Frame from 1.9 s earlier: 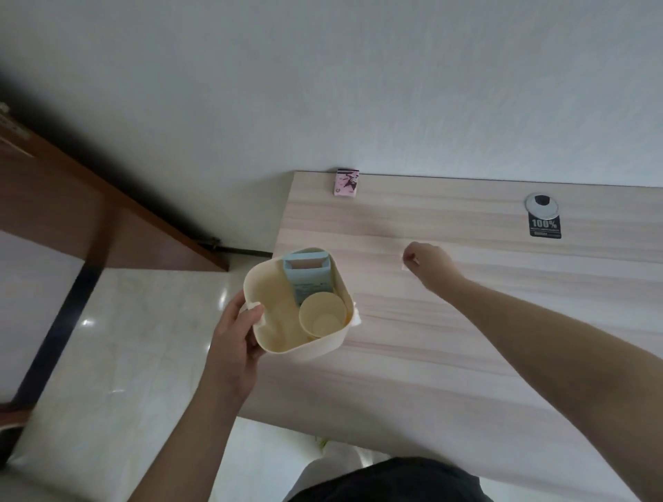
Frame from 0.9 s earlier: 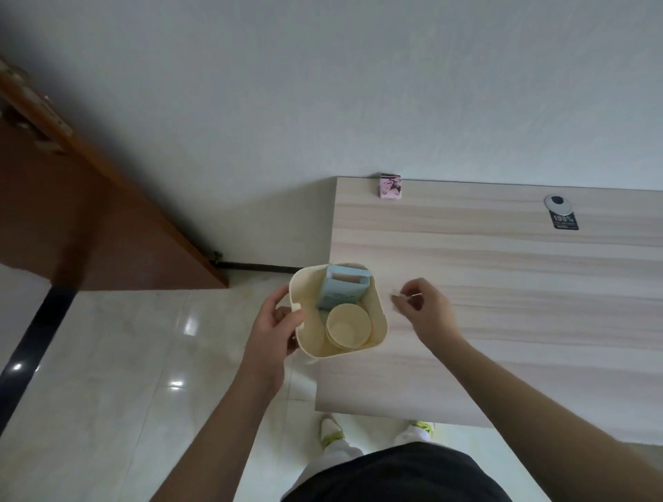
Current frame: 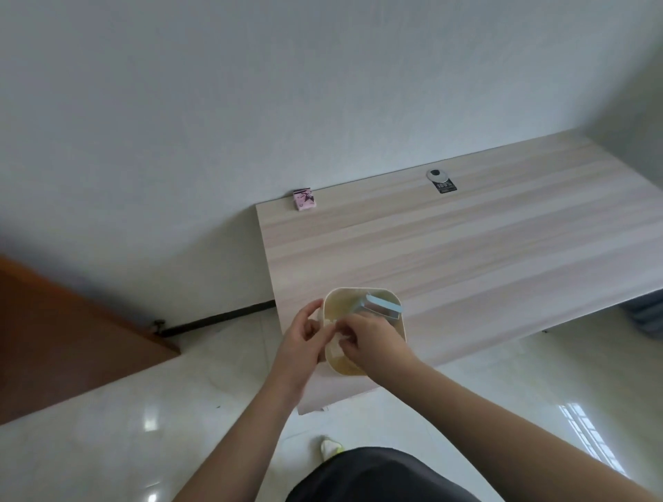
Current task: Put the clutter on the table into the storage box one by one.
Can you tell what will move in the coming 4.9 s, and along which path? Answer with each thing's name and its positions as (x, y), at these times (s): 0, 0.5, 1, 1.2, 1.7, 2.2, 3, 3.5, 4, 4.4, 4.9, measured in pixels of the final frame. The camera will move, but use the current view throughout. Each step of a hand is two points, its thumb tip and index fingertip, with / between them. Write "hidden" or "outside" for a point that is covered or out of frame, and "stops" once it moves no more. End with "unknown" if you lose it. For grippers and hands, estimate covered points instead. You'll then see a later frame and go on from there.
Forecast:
cream plastic storage box: (363, 329) (333, 396) (213, 379) (147, 372) (111, 323) (191, 254) (230, 202) (250, 189) (265, 190) (286, 200) (278, 207)
small pink patterned packet: (304, 200) (304, 200) (304, 200) (304, 200) (304, 200) (304, 200) (304, 200) (303, 196) (331, 209) (359, 221) (276, 203)
small clear plastic piece: (319, 362) (305, 447) (141, 427) (54, 415) (10, 350) (137, 250) (198, 181) (215, 162) (233, 161) (254, 176) hidden
left hand: (339, 324)/(330, 300) (304, 393)/(293, 360) (175, 380)/(173, 351) (107, 372)/(110, 348) (68, 319)/(81, 296) (160, 245)/(165, 232) (205, 191)/(210, 183) (228, 180)/(237, 169) (247, 177)/(258, 170) (270, 185)/(281, 178) (267, 186)/(280, 184)
right hand: (344, 332)/(337, 328) (346, 376)/(338, 365) (229, 343)/(234, 319) (193, 328)/(199, 301) (183, 293)/(193, 263) (247, 227)/(260, 205) (292, 200)/(298, 190) (289, 207)/(297, 197) (307, 220)/(314, 221) (355, 218)/(368, 213) (275, 190)/(278, 182)

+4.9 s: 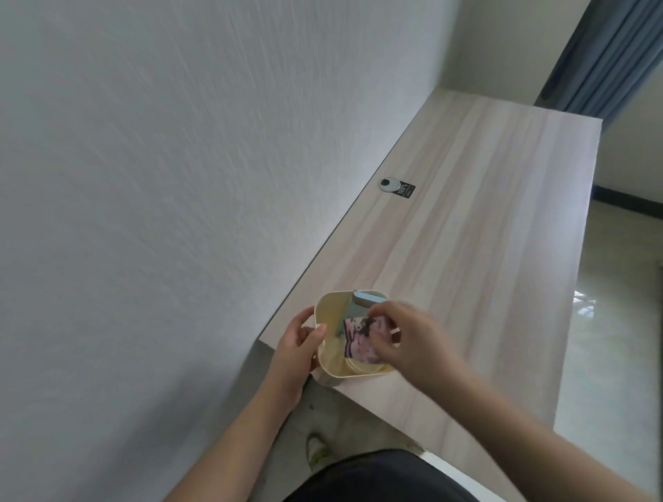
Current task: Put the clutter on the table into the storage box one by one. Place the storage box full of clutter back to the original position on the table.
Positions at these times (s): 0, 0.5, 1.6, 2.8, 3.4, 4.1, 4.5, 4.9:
cream plastic storage box: (352, 337) (358, 358) (414, 406) outside outside outside outside outside
small pink patterned packet: (365, 338) (342, 367) (388, 403) outside outside outside outside outside
left hand: (328, 326)/(320, 308) (338, 352)/(325, 328) (363, 386)/(382, 357) outside outside outside outside outside
right hand: (371, 331)/(364, 318) (364, 346)/(353, 337) (409, 487)/(469, 368) unknown

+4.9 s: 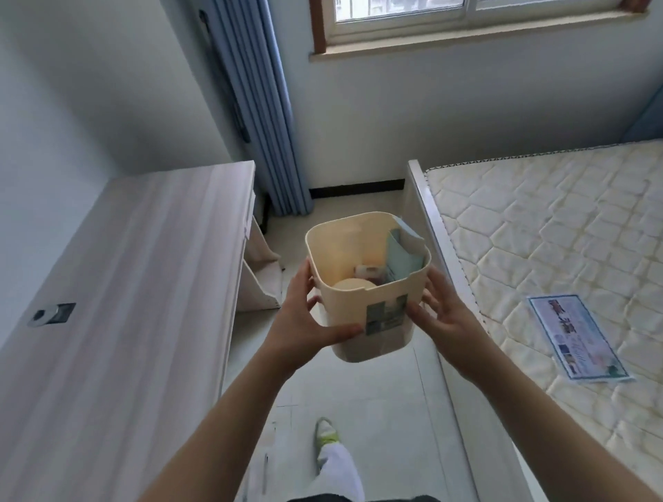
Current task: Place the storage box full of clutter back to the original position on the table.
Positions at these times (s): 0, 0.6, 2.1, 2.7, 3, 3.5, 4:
cream plastic storage box: (368, 287) (263, 177) (213, 84) (178, 95) (165, 104) (153, 140) (136, 148)
small pink patterned packet: (369, 273) (260, 173) (210, 86) (177, 94) (163, 102) (149, 139) (134, 141)
left hand: (370, 328)/(323, 256) (266, 201)/(239, 165) (222, 103)/(185, 86) (197, 102)/(155, 101) (185, 108)/(146, 115) (176, 147)/(142, 147) (158, 160)/(125, 150)
right hand: (402, 300)/(407, 258) (285, 183)/(293, 166) (228, 85)/(224, 75) (198, 93)/(183, 84) (185, 99)/(167, 92) (171, 134)/(154, 129) (155, 144)/(140, 141)

